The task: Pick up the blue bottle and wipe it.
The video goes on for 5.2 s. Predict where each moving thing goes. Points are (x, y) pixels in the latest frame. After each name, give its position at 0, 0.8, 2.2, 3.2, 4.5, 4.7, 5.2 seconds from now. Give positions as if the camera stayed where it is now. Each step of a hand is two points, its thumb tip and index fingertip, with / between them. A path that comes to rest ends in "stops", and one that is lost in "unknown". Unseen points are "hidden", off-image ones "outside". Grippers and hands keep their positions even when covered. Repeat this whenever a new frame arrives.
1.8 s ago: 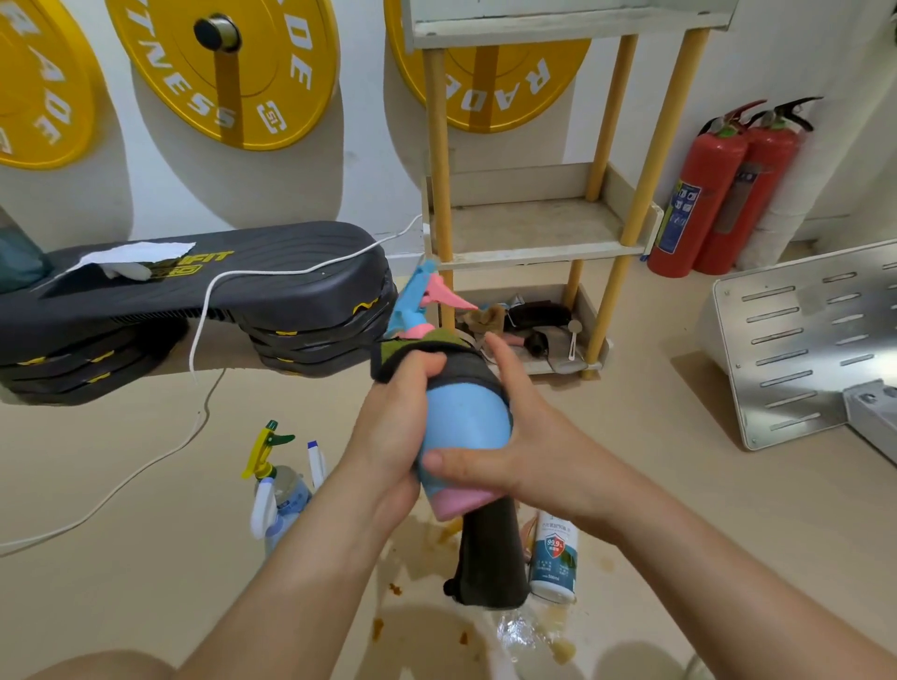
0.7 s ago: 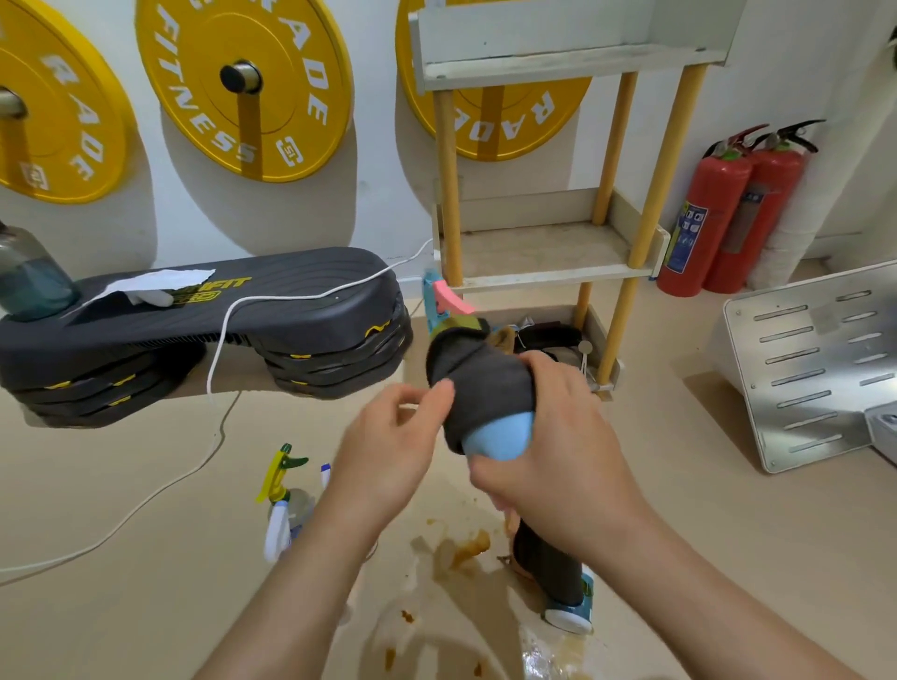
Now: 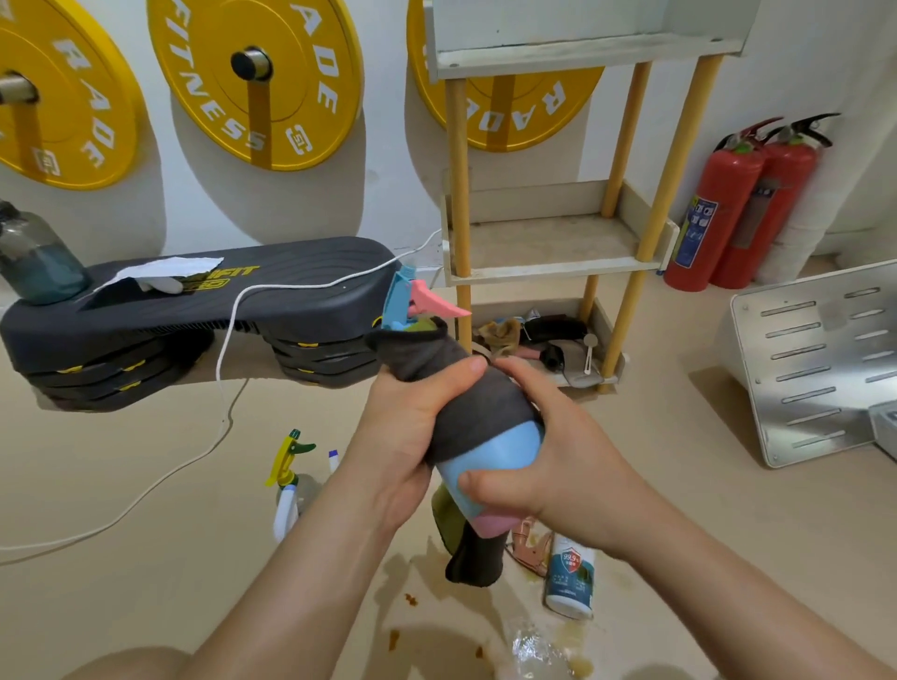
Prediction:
blue and pink spray bottle: (474, 428) (463, 390) (489, 472) (579, 365) (548, 380) (543, 384) (527, 467)
green and dark gray cloth: (462, 400) (442, 377) (512, 539) (438, 496) (474, 521) (472, 510) (450, 484)
left hand: (488, 369)/(465, 351) (431, 314)/(435, 321) (510, 496)/(504, 404) (409, 353)/(423, 394) (449, 353)/(467, 332) (474, 380)/(511, 388) (467, 333)/(484, 346)
right hand: (461, 484)/(481, 355) (457, 456)/(502, 323) (487, 355)/(468, 370) (656, 245)/(629, 285) (604, 318)/(588, 336) (571, 284)/(561, 305) (493, 346)/(485, 382)

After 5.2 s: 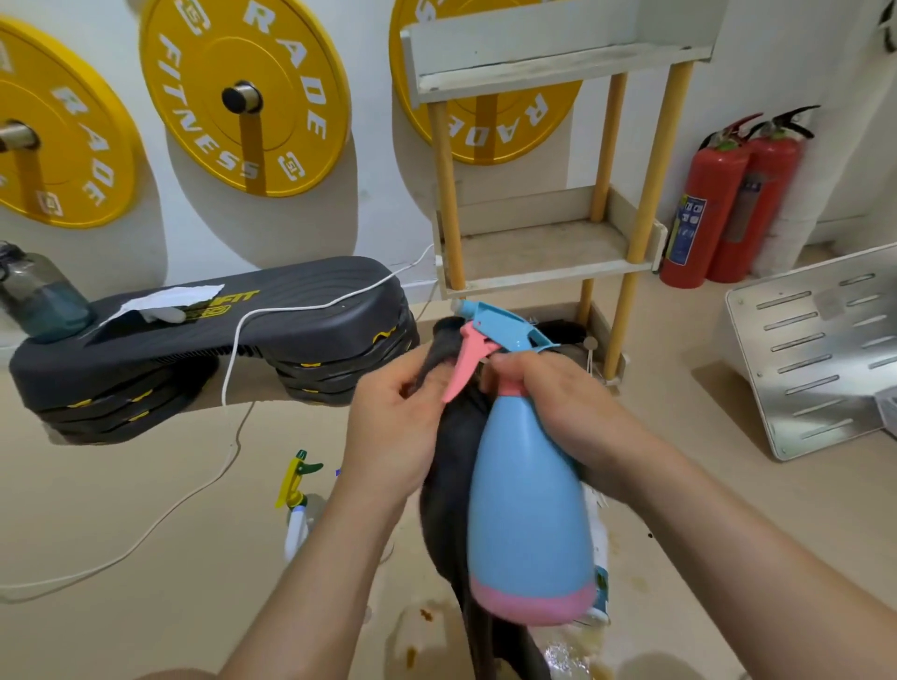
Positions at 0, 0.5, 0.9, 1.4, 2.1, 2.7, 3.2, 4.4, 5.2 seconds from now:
blue and pink spray bottle: (523, 477) (544, 422) (559, 430) (518, 437) (565, 370) (566, 388) (553, 404) (492, 432) (433, 440)
green and dark gray cloth: (448, 498) (496, 431) (529, 431) (474, 522) (492, 486) (438, 492) (516, 432) (492, 587) (463, 464)
left hand: (457, 349)/(474, 360) (521, 414)/(498, 428) (554, 456)/(565, 437) (489, 373)/(494, 383) (463, 397)/(485, 385) (469, 406)/(477, 387) (546, 439)/(537, 361) (518, 446)/(509, 374) (419, 379)/(435, 400)
right hand: (483, 360)/(477, 396) (548, 320)/(550, 352) (536, 329)/(530, 349) (476, 333)/(475, 360) (594, 276)/(589, 299) (593, 287)/(593, 304) (555, 305)/(539, 338) (485, 361)/(462, 410) (446, 396)/(434, 428)

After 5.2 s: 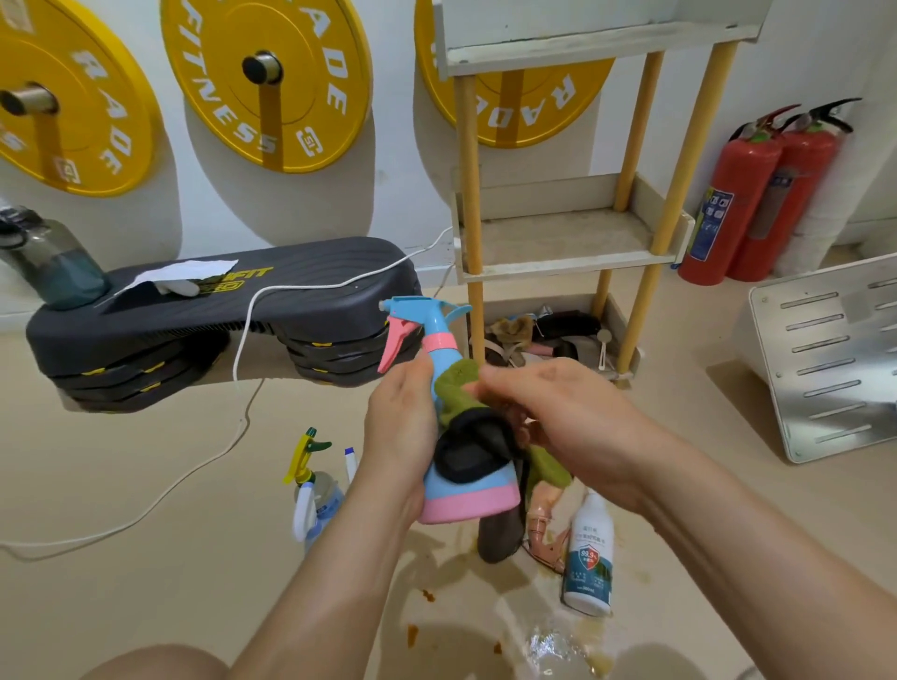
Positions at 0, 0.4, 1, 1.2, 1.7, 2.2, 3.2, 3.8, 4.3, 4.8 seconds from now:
blue and pink spray bottle: (451, 421) (495, 427) (449, 353) (467, 341) (507, 408) (474, 391) (512, 477) (453, 386) (485, 367) (480, 364)
green and dark gray cloth: (484, 446) (515, 420) (497, 508) (496, 484) (550, 475) (530, 407) (554, 514) (493, 495) (491, 527) (517, 461)
left hand: (439, 359)/(455, 380) (484, 356)/(501, 387) (416, 303)/(446, 322) (439, 302)/(444, 289) (512, 370)/(511, 343) (497, 423)/(457, 308) (499, 545)/(515, 416) (453, 380)/(428, 367) (475, 375)/(481, 366) (484, 359)/(486, 362)
right hand: (469, 376)/(454, 408) (502, 345)/(494, 354) (514, 370)/(482, 373) (538, 344)/(509, 344) (537, 332)/(498, 357) (607, 313)/(569, 335) (572, 338)/(577, 390) (493, 364)/(473, 360) (516, 336)/(479, 366) (522, 338)/(507, 318)

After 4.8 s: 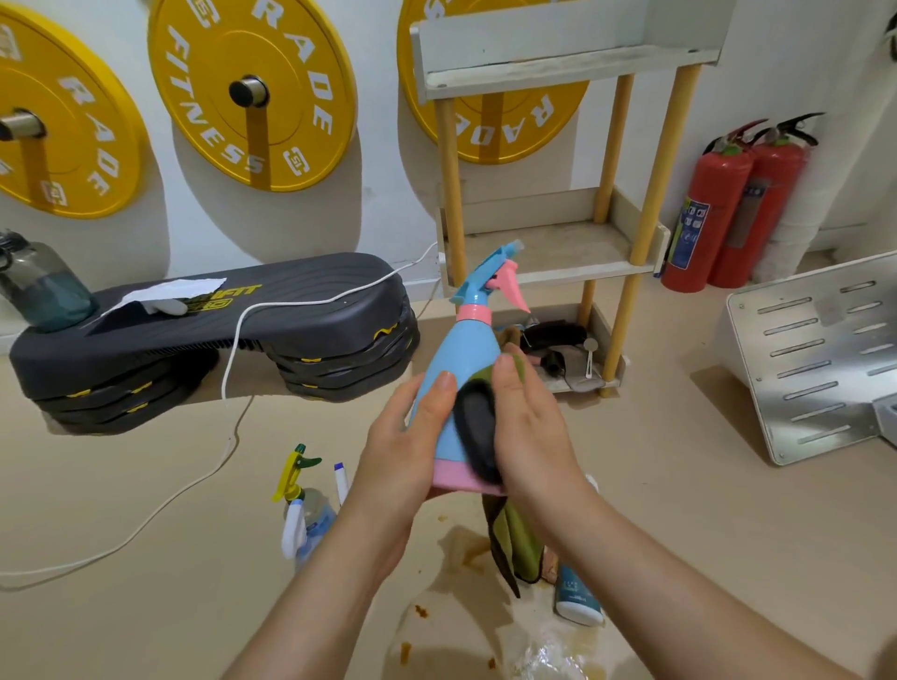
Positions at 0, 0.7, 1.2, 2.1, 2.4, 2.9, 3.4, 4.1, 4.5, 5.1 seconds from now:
blue and pink spray bottle: (460, 376) (461, 416) (461, 376) (473, 423) (467, 459) (457, 453) (479, 448) (456, 421) (458, 413) (377, 351)
green and dark gray cloth: (498, 470) (496, 473) (481, 470) (532, 339) (583, 539) (528, 484) (555, 475) (538, 520) (525, 479) (435, 515)
left hand: (461, 372)/(466, 374) (487, 443)/(458, 368) (453, 385)/(445, 361) (479, 480)/(449, 381) (478, 513)/(469, 426) (479, 509)/(450, 421) (505, 504)/(467, 430) (478, 453)/(428, 402) (490, 450)/(434, 400) (382, 348)/(381, 362)
right hand: (500, 350)/(485, 331) (460, 360)/(454, 372) (494, 357)/(457, 372) (499, 329)/(516, 342) (499, 347)/(532, 399) (518, 330)/(538, 381) (576, 323)/(551, 335) (507, 354)/(519, 380) (539, 313)/(509, 344) (462, 394)/(435, 390)

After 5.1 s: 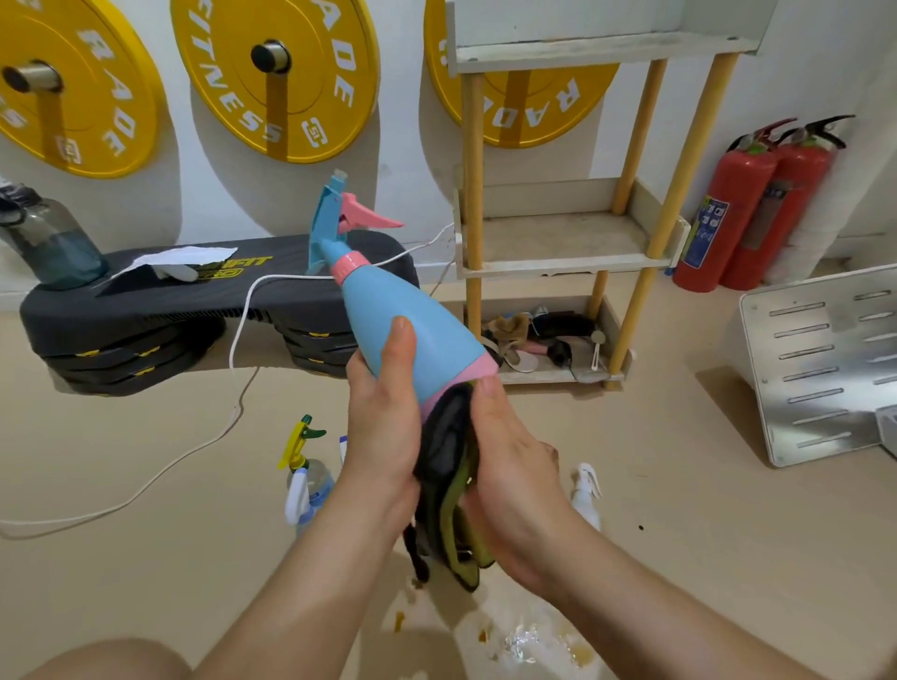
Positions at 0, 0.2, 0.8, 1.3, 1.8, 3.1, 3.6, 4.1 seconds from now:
blue and pink spray bottle: (399, 320) (409, 334) (418, 361) (417, 344) (394, 367) (424, 363) (443, 369) (377, 475)
green and dark gray cloth: (448, 484) (474, 501) (497, 417) (507, 482) (460, 407) (474, 468) (503, 515) (490, 513)
left hand: (407, 317)/(402, 332) (450, 343)/(401, 340) (447, 361)/(427, 362) (447, 325)/(409, 317) (407, 320)/(407, 347) (437, 332)/(420, 327) (418, 333)/(429, 321) (386, 453)/(370, 436)
right hand: (483, 367)/(453, 364) (522, 360)/(486, 367) (445, 356)/(479, 317) (479, 373)/(476, 336) (436, 403)/(456, 313) (447, 445)/(469, 353) (495, 411)/(479, 421) (491, 433)/(485, 445)

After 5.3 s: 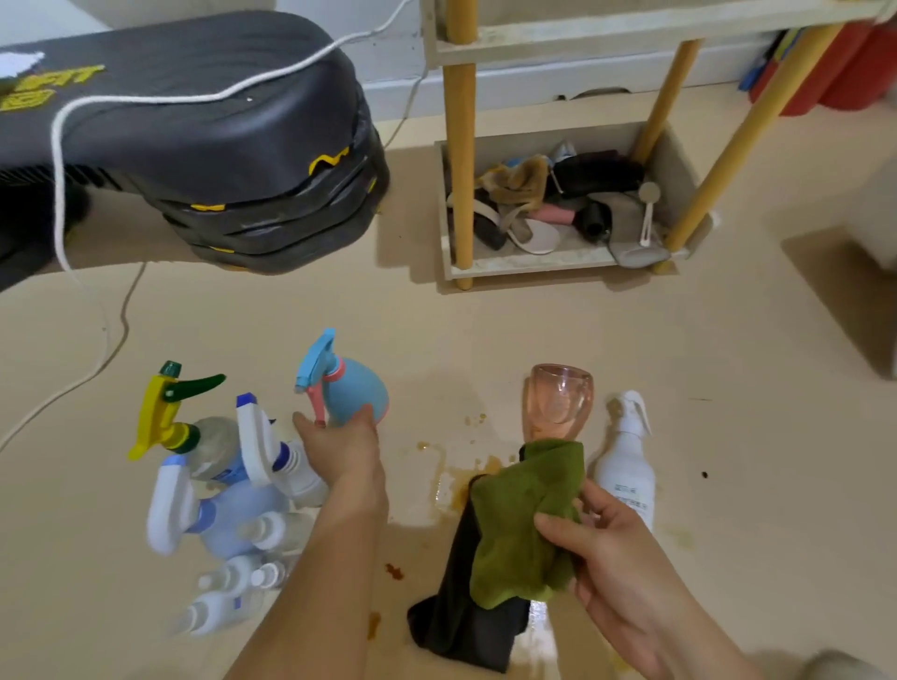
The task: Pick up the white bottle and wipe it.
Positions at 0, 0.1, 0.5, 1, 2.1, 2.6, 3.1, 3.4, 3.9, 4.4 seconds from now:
green and dark gray cloth: (507, 547) (515, 560) (654, 639) (716, 590) hidden hidden hidden hidden hidden hidden
white spray bottle with teal label: (625, 477) (625, 477) (611, 479) (608, 452) (624, 431) (605, 402) (596, 380) (473, 353) (674, 269) (742, 224)
left hand: (366, 409)/(303, 410) (374, 427)/(326, 425) (657, 522)/(599, 500) (674, 527)/(641, 499) unknown
right hand: (531, 529)/(521, 480) (547, 534)/(540, 495) (706, 621)/(715, 612) (768, 573)/(765, 537) unknown

